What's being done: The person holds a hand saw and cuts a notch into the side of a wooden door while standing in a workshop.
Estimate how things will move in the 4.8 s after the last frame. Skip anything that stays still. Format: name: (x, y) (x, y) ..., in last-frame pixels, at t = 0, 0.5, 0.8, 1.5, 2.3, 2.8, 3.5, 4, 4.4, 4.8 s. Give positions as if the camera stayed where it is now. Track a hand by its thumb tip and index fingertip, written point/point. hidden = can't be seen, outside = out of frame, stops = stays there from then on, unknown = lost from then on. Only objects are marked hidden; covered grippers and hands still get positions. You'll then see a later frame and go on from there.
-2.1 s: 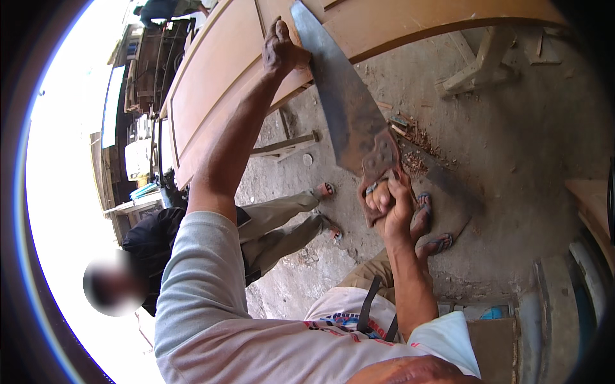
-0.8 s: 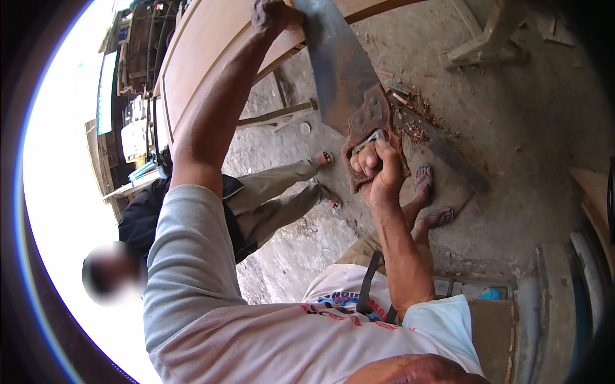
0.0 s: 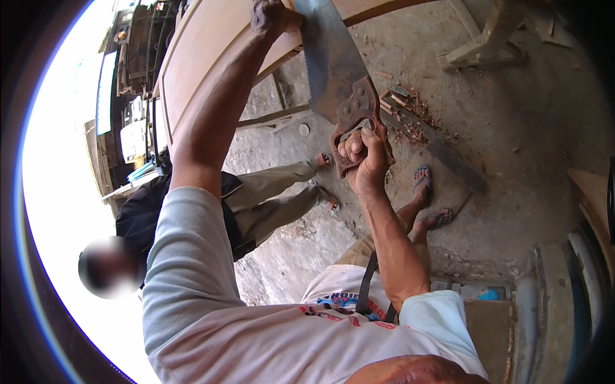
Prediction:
hand saw with brown wooden handle: (336, 69) (333, 76) (336, 68) (353, 71) (254, 83) (257, 92) (258, 91) (247, 87) (256, 88) (255, 90)
left hand: (294, 13)/outside (272, 12)/outside (295, 9)/outside outside (197, 61)/(188, 61) unknown
right hand: (367, 132)/(361, 151) (364, 144)/(357, 152) (371, 140)/(365, 160) (423, 140)/(417, 153) (319, 115)/(320, 128) (324, 129)/(324, 139) (329, 114)/(330, 129) (308, 108)/(312, 124) (317, 111)/(322, 127) (322, 118)/(324, 134)

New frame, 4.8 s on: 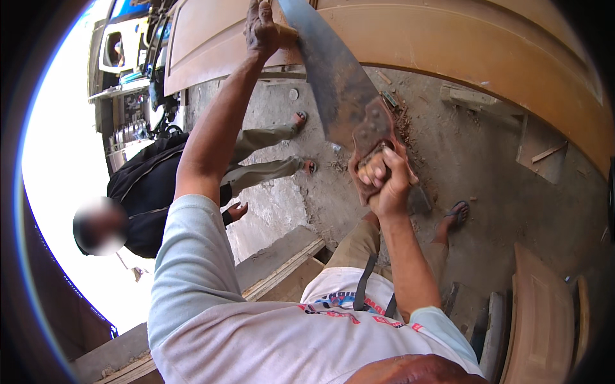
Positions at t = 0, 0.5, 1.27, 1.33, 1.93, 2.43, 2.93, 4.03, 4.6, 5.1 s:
hand saw with brown wooden handle: (341, 85) (335, 83) (351, 101) (336, 79) (338, 73) (341, 95) (351, 118) (343, 78) (346, 111) (350, 120)
left hand: (277, 12)/outside (278, 15)/outside (259, 10)/outside (262, 12)/(253, 0) (268, 7)/outside (267, 9)/(264, 0) (290, 16)/(273, 1) (299, 27)/(289, 2) (296, 13)/(284, 1) (306, 16)/(286, 3)
right hand: (393, 155)/(389, 172) (377, 147)/(372, 163) (393, 169)/(388, 179) (383, 144)/(378, 156) (376, 137)/(373, 144) (380, 160)/(372, 163) (385, 178)/(378, 182) (364, 138)/(361, 151) (372, 172)/(367, 182) (374, 185)/(368, 201)

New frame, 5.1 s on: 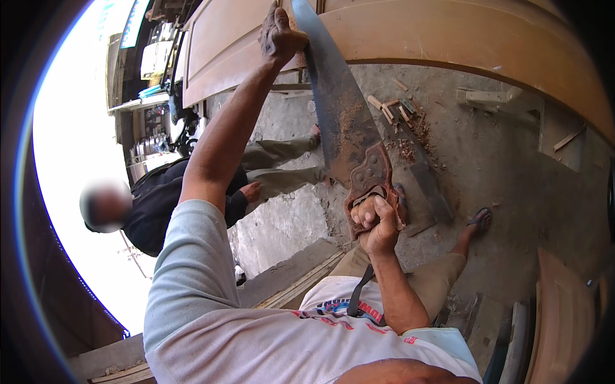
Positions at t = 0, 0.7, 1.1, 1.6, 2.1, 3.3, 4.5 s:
hand saw with brown wooden handle: (345, 117) (329, 71) (326, 64) (327, 66) (325, 81) (337, 126) (338, 94)
left hand: (295, 15)/(275, 5) (279, 12)/(276, 9) (288, 18)/(272, 1) (286, 12)/(279, 5) (285, 12)/outside (303, 11)/outside (321, 12)/outside
right hand: (376, 190)/(370, 208) (352, 141)/(348, 157) (353, 118)/(350, 137) (348, 127)/(342, 144) (341, 147)/(336, 162) (358, 197)/(350, 210) (351, 153)/(345, 167)

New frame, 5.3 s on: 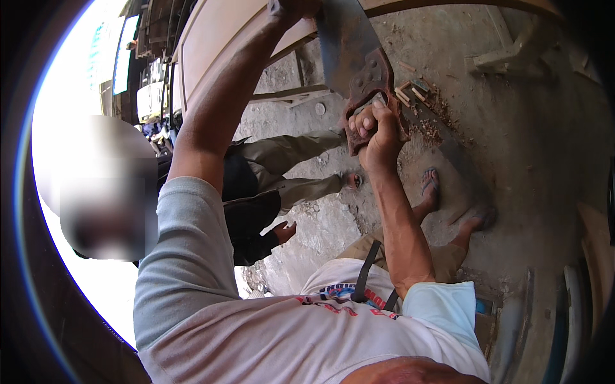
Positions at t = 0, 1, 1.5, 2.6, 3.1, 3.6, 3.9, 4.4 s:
hand saw with brown wooden handle: (350, 46) (348, 37) (343, 41) (353, 38) (352, 25) (363, 32) (352, 27) (371, 72)
right hand: (381, 110)/(377, 132) (382, 88)/(380, 98) (386, 88)/(379, 89) (391, 89)/(386, 88) (389, 89)/(386, 78) (397, 89)/(390, 87) (390, 83)/(389, 94) (402, 142)/(399, 149)

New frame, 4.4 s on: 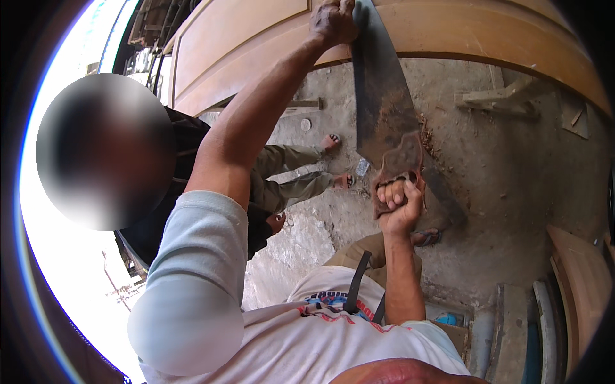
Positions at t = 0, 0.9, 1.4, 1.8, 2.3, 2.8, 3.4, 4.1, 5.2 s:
hand saw with brown wooden handle: (386, 109) (387, 125) (377, 69) (395, 127) (398, 140) (394, 130) (386, 112) (377, 65) (385, 62)
left hand: (348, 9)/outside (341, 15)/outside (343, 14)/outside (341, 17)/outside (338, 18)/outside (346, 21)/outside (347, 19)/outside (352, 16)/outside (363, 15)/outside
right hand: (406, 176)/(402, 182) (410, 193)/(404, 195) (403, 123)/(400, 136) (419, 198)/(414, 197) (415, 208)/(409, 220) (415, 201)/(408, 186) (402, 176)/(398, 187) (393, 124)/(390, 140) (398, 111)/(393, 123)

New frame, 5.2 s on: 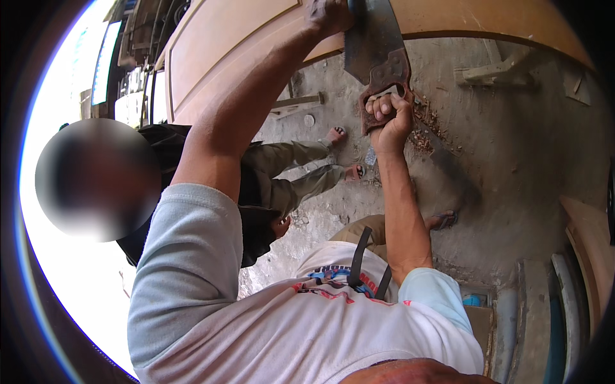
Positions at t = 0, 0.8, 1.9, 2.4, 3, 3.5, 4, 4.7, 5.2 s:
hand saw with brown wooden handle: (375, 46) (398, 105) (376, 39) (371, 40) (379, 34) (389, 36) (377, 18) (378, 34) (373, 42)
left hand: (346, 1)/outside (339, 3)/outside outside outside outside outside outside (224, 7)/(224, 12) outside
right hand: (396, 95)/(393, 108) (431, 177)/(424, 185) (415, 98)/(414, 103) (406, 95)/(399, 92) (436, 110)/(419, 97) (443, 96)/(430, 90) (435, 103)/(426, 96) (437, 103)/(425, 94) (421, 97)/(406, 91)

